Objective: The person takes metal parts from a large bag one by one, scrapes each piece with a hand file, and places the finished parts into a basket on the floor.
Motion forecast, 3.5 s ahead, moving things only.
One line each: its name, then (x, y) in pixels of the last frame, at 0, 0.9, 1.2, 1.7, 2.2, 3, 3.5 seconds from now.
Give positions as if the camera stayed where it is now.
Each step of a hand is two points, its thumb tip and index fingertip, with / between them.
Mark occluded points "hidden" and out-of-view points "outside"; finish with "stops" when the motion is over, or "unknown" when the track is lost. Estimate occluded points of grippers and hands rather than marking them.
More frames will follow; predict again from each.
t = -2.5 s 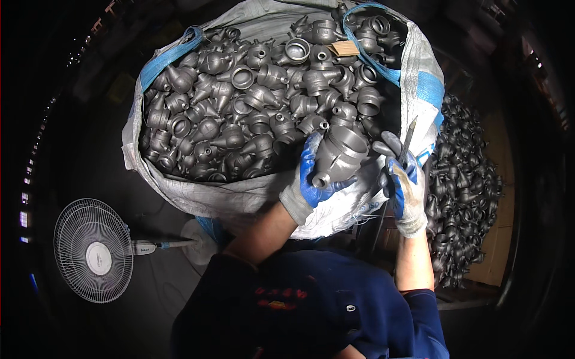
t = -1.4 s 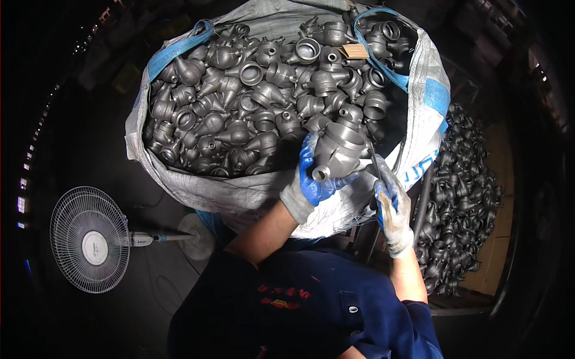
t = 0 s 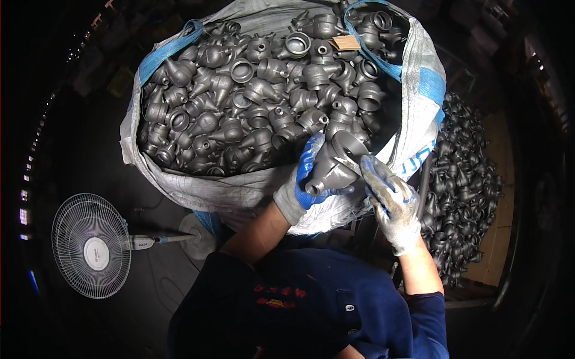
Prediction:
metal hand file: (354, 162) (369, 146) (349, 156) (352, 163) stops
left hand: (324, 153)/(349, 144) (312, 134)/(339, 133) (318, 148)/(332, 131) (325, 158)/(337, 137) (321, 147)/(346, 145) (330, 176)/(335, 146) (336, 166)/(335, 139)
right hand: (374, 198)/(365, 164) (376, 178)/(379, 153) (366, 189)/(360, 161) (368, 193)/(362, 167) (371, 199)/(364, 170) stops

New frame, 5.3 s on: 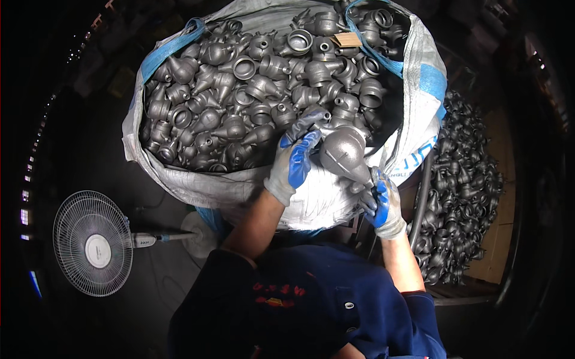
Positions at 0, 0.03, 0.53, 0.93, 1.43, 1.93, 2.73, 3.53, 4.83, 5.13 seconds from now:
gray cast metal valve body: (344, 153) (344, 154) (343, 157) (344, 162) (361, 165) (444, 213) hidden hidden hidden hidden
metal hand file: (375, 184) (375, 184) (391, 162) (393, 164) (406, 170) (422, 192) (437, 215) (344, 128) (379, 147) (380, 147)
gray cast metal valve body: (261, 87) (261, 87) (261, 87) (261, 87) (261, 87) (261, 87) (268, 89) (317, 116) (332, 142) (335, 141)
left hand: (317, 136)/(322, 118) (317, 136)/(322, 118) (313, 136)/(320, 124) (318, 137)/(326, 132) (334, 138)/(338, 138) (336, 142)/(343, 141) (255, 87)/(258, 89) (302, 119)/(310, 111) (302, 130)/(313, 121) (302, 126)/(313, 120)
right hand: (379, 175)/(367, 173) (380, 174)/(368, 174) (375, 173)/(369, 158) (375, 177)/(372, 159) (392, 180)/(382, 178) (447, 237)/(440, 229) (430, 217)/(420, 216) (332, 151)/(331, 148) (359, 162)/(358, 148) (366, 159)/(360, 150)

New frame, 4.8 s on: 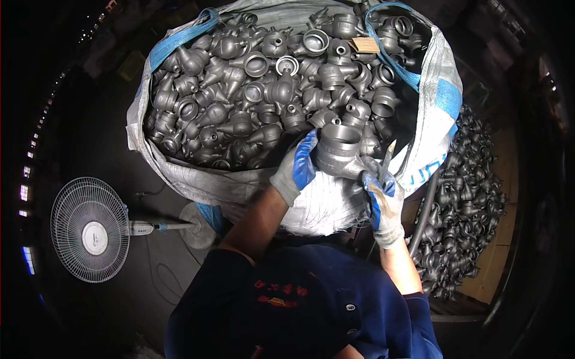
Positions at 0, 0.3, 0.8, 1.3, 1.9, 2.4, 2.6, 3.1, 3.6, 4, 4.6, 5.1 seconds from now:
metal hand file: (387, 162) (389, 162) (380, 182) (380, 187) (405, 149) (404, 165) (402, 168) (393, 165) (398, 153) (378, 154) (374, 177) (385, 191)
gray cast metal valve body: (341, 152) (343, 151) (350, 152) (353, 156) (353, 172) (344, 164) (343, 163) (334, 163) (321, 170) (318, 171) (323, 165) (344, 171)
left hand: (311, 135)/(323, 127) (311, 132)/(322, 126) (321, 138)/(329, 131) (327, 144)/(336, 130) (328, 154)/(337, 133) (328, 161)/(336, 143) (325, 162)/(330, 143) (324, 157)/(330, 151) (308, 171)/(316, 148) (309, 164)/(317, 136) (297, 147)/(301, 129) (315, 155)/(326, 134)
right hand: (365, 176)/(366, 161) (373, 174)/(367, 162) (383, 175)/(373, 168) (387, 177)/(371, 188) (387, 187)/(385, 167) (406, 162)/(388, 155) (402, 158)/(388, 151) (362, 166)/(362, 146) (389, 155)/(374, 143) (352, 182)/(359, 158) (369, 177)/(356, 178) (381, 189)/(369, 186)

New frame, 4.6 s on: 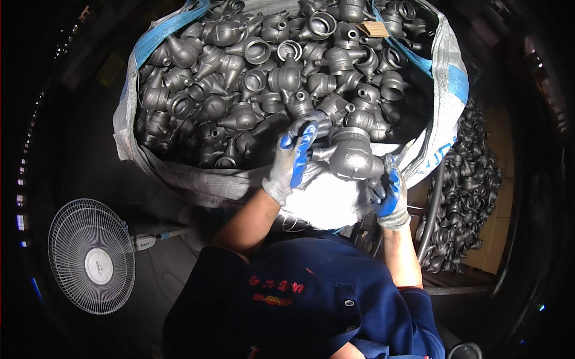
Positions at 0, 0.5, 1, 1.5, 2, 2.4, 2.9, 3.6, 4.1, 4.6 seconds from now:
metal hand file: (397, 163) (407, 176) (427, 185) (439, 190) (442, 197) (443, 198) (434, 203) stops
gray cast metal valve body: (351, 155) (371, 160) (403, 171) (407, 181) (402, 186) (409, 187) (414, 187) (423, 187) (423, 187) (429, 189)
left hand: (323, 138)/(324, 118) (347, 146)/(352, 123) (390, 158)/(397, 134) (391, 154)/(396, 141) (385, 150)/(387, 158) (388, 157)/(392, 164) (404, 165)/(407, 162) (431, 194)/(420, 145) (428, 178)/(424, 154) (427, 207)/(426, 152)
right hand: (392, 163)/(380, 165) (402, 174)/(390, 172) (427, 188)/(414, 185) (431, 196)/(419, 194) (436, 203)/(420, 201) (435, 206)/(425, 193) (430, 209)/(421, 209) (431, 209)/(420, 207) (430, 209)/(421, 206) (433, 207)/(426, 208)

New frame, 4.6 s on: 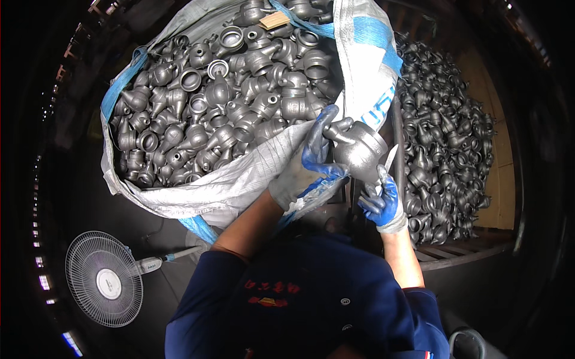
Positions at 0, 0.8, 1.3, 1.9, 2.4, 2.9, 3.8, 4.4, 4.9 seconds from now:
metal hand file: (388, 165) (285, 113) hidden hidden hidden (282, 149) (286, 144) (283, 91) (321, 87)
gray cast metal valve body: (360, 151) (174, 260) (257, 303) (250, 286) (234, 284) hidden hidden hidden hidden
gray cast metal valve body: (218, 91) (218, 91) (218, 91) (218, 91) (218, 91) (218, 91) (218, 91) (226, 111) (268, 118)
left hand: (348, 170)/(336, 113) (164, 272)/(160, 254) (254, 315)/(251, 306) (243, 287)/(240, 286) (225, 289)/(225, 286) (216, 280)/(214, 272) (216, 98)/(216, 97) (212, 118)/(212, 101) (222, 118)/(238, 114)
right hand: (384, 170)/(373, 174) (295, 147)/(286, 129) (282, 150)/(267, 137) (286, 134)/(282, 126) (283, 136)/(282, 130) (275, 150)/(270, 143) (276, 155)/(271, 153) (280, 106)/(272, 107) (304, 123)/(299, 104)

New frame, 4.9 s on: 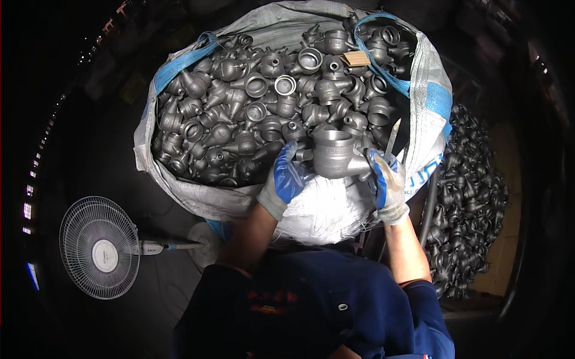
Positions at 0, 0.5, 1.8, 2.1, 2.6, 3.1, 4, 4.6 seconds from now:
metal hand file: (392, 142) (399, 155) (387, 165) (385, 166) (376, 170) (387, 155) (389, 166) (371, 205)
gray cast metal valve body: (335, 153) (348, 156) (351, 158) (349, 157) (345, 164) (330, 167) (329, 169) (343, 171)
left hand: (291, 139)/(306, 139) (319, 148)/(329, 143) (314, 143)/(329, 129) (320, 146)/(332, 130) (327, 152)/(335, 134) (322, 158)/(326, 135) (313, 146)/(319, 132) (319, 137)/(336, 128)
right hand: (367, 169)/(368, 150) (380, 169)/(375, 155) (380, 176)/(369, 171) (380, 175)/(366, 179) (374, 180)/(362, 182) (376, 167)/(365, 173) (366, 177)/(359, 166) (372, 199)/(358, 201)

